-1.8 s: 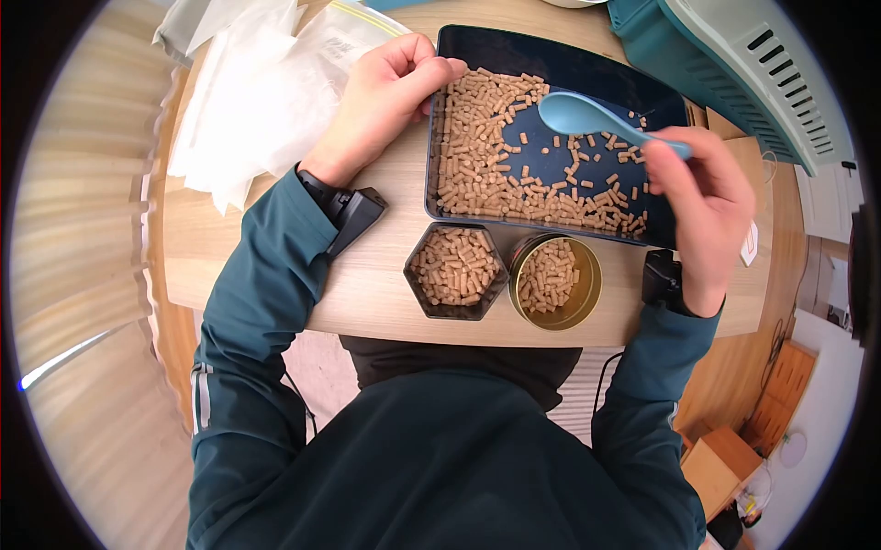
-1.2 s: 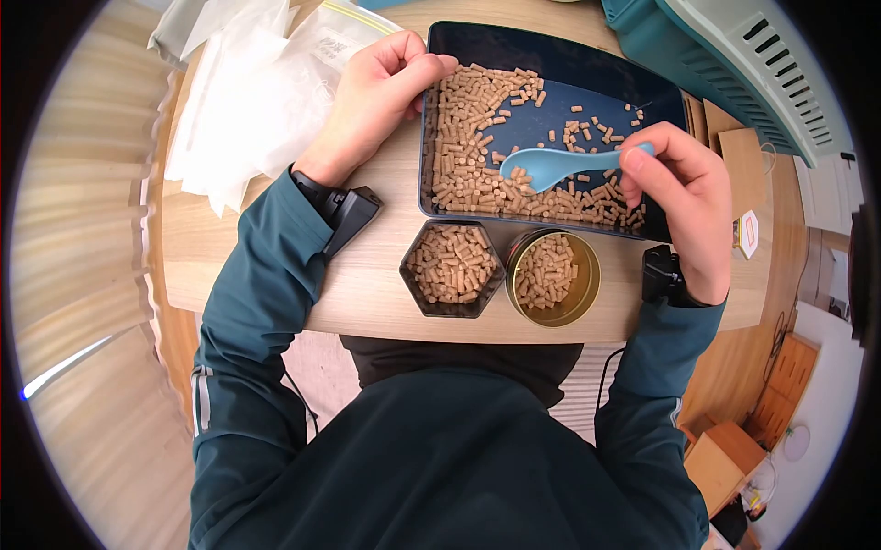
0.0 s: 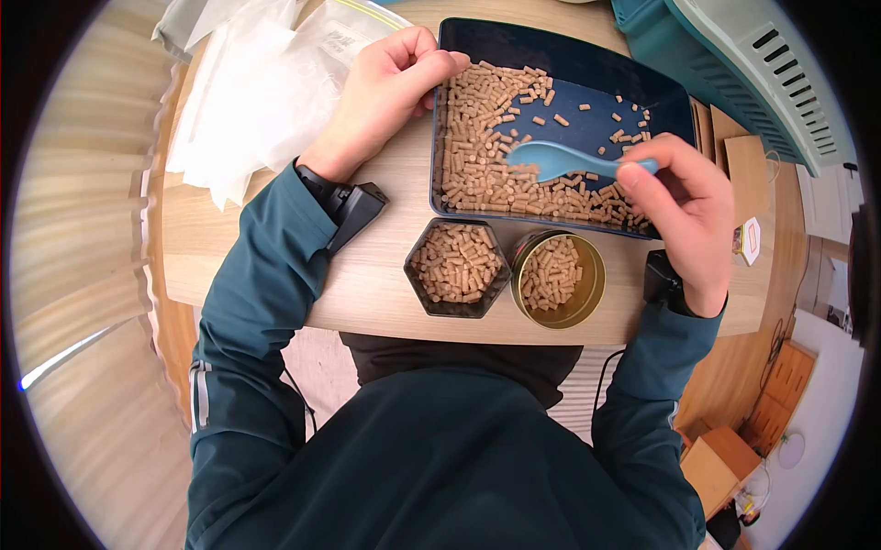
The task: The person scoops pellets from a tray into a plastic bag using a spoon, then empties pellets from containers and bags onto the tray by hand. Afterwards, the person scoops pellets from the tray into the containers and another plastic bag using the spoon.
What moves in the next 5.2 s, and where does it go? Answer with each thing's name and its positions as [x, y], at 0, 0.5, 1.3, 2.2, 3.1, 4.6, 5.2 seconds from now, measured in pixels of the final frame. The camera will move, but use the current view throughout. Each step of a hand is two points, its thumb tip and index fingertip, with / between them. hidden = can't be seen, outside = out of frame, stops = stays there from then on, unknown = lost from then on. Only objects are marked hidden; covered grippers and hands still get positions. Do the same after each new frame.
light blue plastic spoon: [573, 162] [584, 155] [609, 163] [651, 200] [581, 157] [573, 147] [577, 167]
right hand: [627, 168]/[631, 170] [657, 146]/[646, 157] [649, 166]/[658, 166] [743, 208]/[726, 197] [654, 140]/[645, 151] [624, 174]/[625, 167] [650, 149]/[643, 158]

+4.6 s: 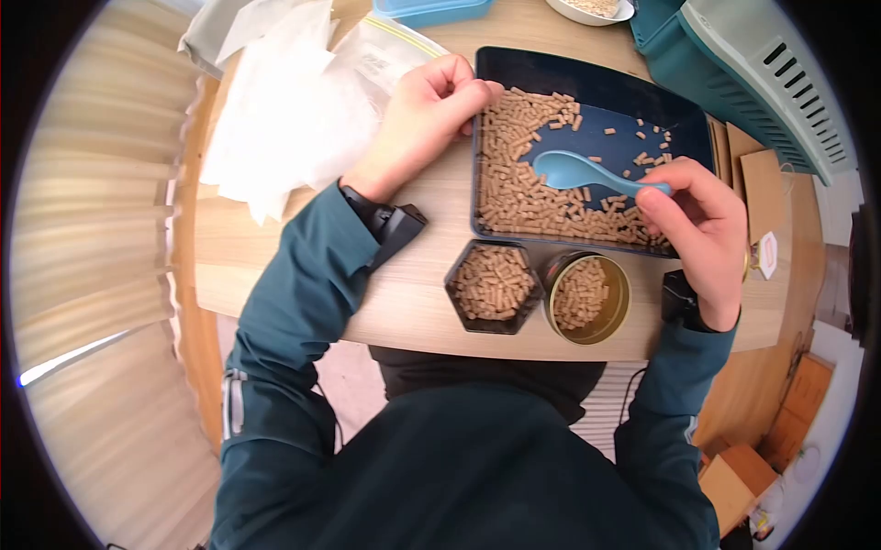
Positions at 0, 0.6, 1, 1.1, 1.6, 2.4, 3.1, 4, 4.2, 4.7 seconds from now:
light blue plastic spoon: [593, 173] [597, 192] [665, 219] [662, 225] [554, 147] [598, 134] [587, 185] [605, 184] [624, 176] [654, 170]
right hand: [641, 199]/[642, 192] [666, 173]/[659, 182] [760, 218]/[737, 215] [761, 223]/[739, 219] [616, 209]/[610, 185] [650, 176]/[646, 159] [657, 201]/[650, 185] [685, 158]/[668, 161] [716, 156]/[693, 156] [753, 188]/[728, 178]

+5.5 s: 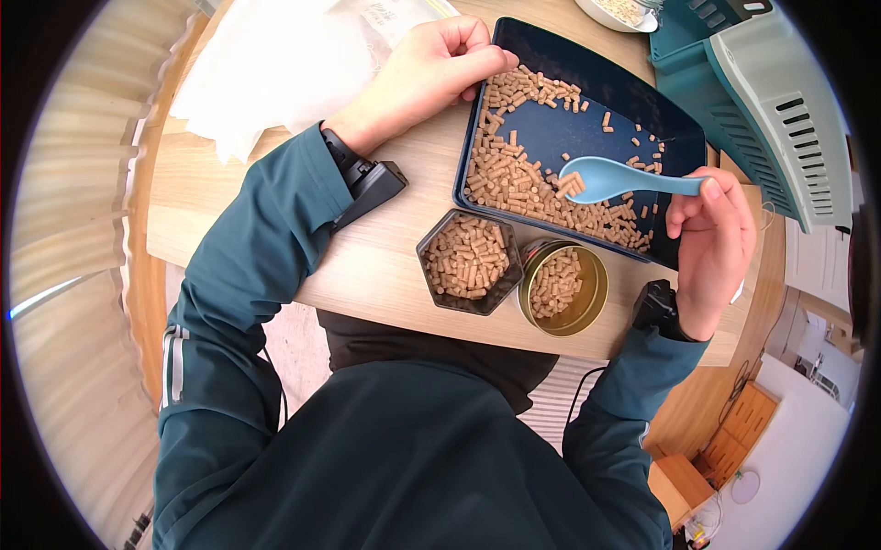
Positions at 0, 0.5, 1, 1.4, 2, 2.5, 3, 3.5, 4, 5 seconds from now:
light blue plastic spoon: [626, 179] [643, 184] [569, 162] [582, 182] [658, 222] [623, 145] [587, 180] [590, 183] [588, 187] [595, 177]
right hand: [713, 183]/[693, 176] [747, 228]/[722, 208] [633, 217]/[625, 196] [661, 202]/[645, 193] [755, 229]/[727, 222] [710, 191]/[687, 173] [668, 198]/[652, 192] [677, 195]/[658, 189] [679, 198]/[661, 193] [679, 188]/[659, 181]

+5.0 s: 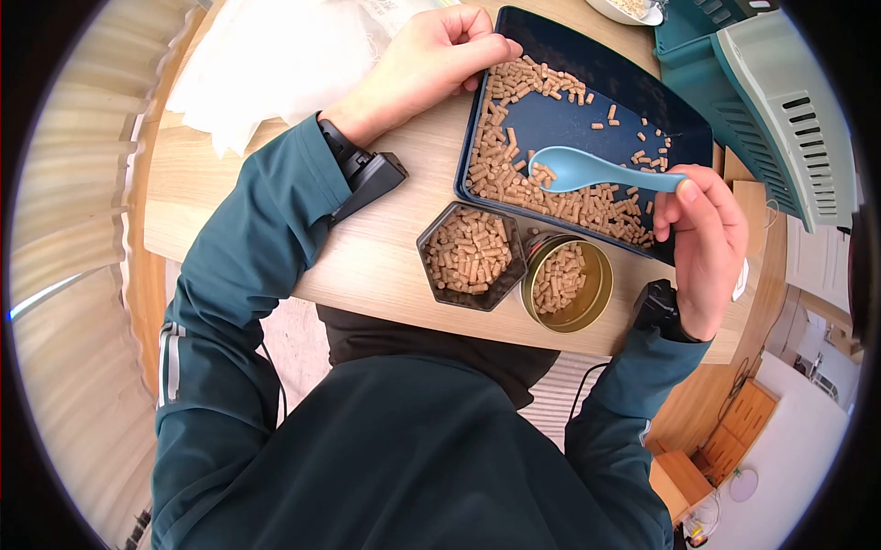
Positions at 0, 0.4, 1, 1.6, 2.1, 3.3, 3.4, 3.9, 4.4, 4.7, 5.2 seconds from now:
light blue plastic spoon: [602, 172] [660, 206] [604, 159] [591, 160] [563, 158] [578, 166] [589, 167] [603, 151] [596, 188] [616, 188] [663, 219]
right hand: [687, 185]/[667, 177] [760, 226]/[733, 215] [677, 191]/[669, 177] [667, 177]/[658, 155] [634, 206]/[628, 160] [628, 210]/[624, 174] [630, 201]/[631, 169] [631, 178]/[638, 171] [626, 211]/[636, 195] [661, 180]/[655, 181] [732, 239]/[714, 218]

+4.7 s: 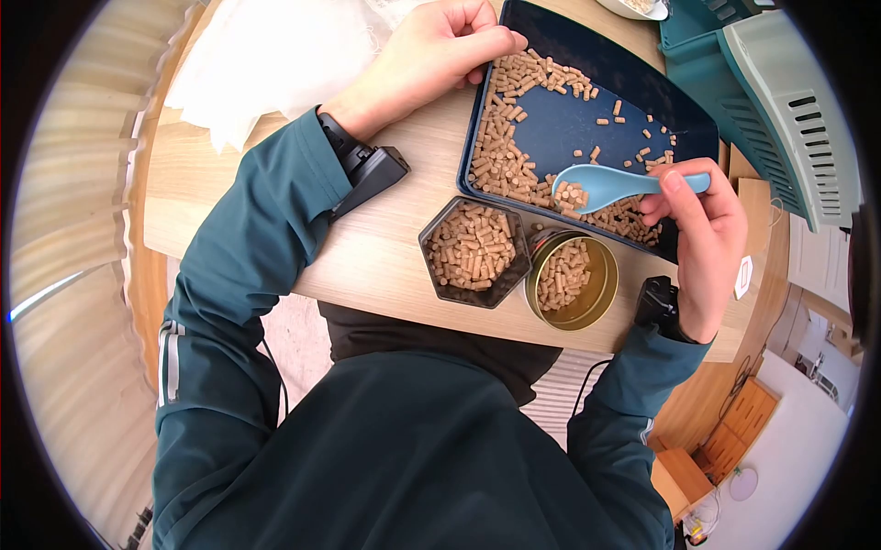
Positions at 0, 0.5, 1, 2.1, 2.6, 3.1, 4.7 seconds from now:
light blue plastic spoon: [622, 184] [671, 216] [632, 151] [657, 177] [647, 164] [610, 188] [660, 199]
right hand: [668, 176]/[662, 177] [740, 238]/[722, 217] [660, 171]/[665, 163] [723, 182]/[707, 176] [700, 190]/[697, 175] [644, 201]/[648, 189] [727, 219]/[713, 206]

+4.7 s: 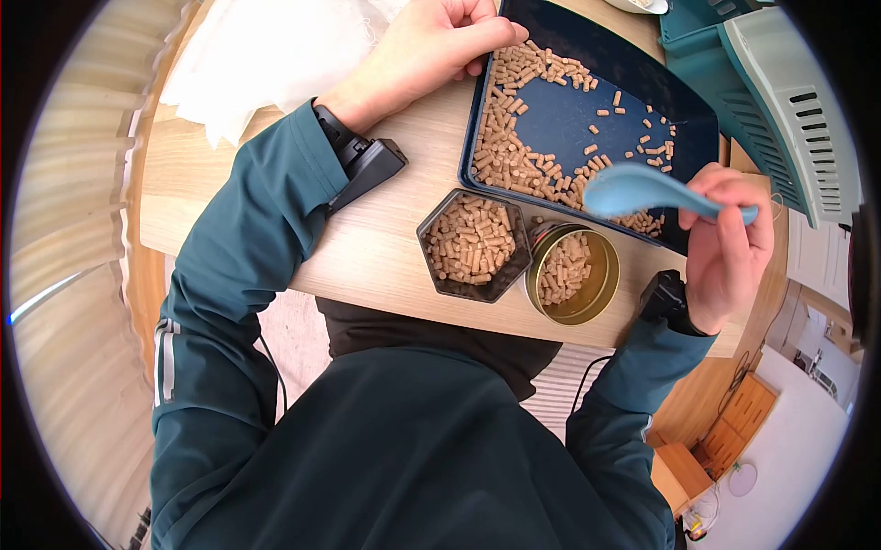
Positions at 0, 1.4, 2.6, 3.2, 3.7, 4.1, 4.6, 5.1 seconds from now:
light blue plastic spoon: [662, 192] [671, 200] [625, 180] [673, 193] [663, 235] [665, 162] [618, 177] [615, 178]
right hand: [730, 213]/[715, 200] [742, 205]/[725, 189] [676, 176]/[673, 174] [741, 208]/[725, 193] [732, 259]/[723, 233] [717, 201]/[713, 184] [655, 199]/[655, 182] [657, 192]/[653, 172]

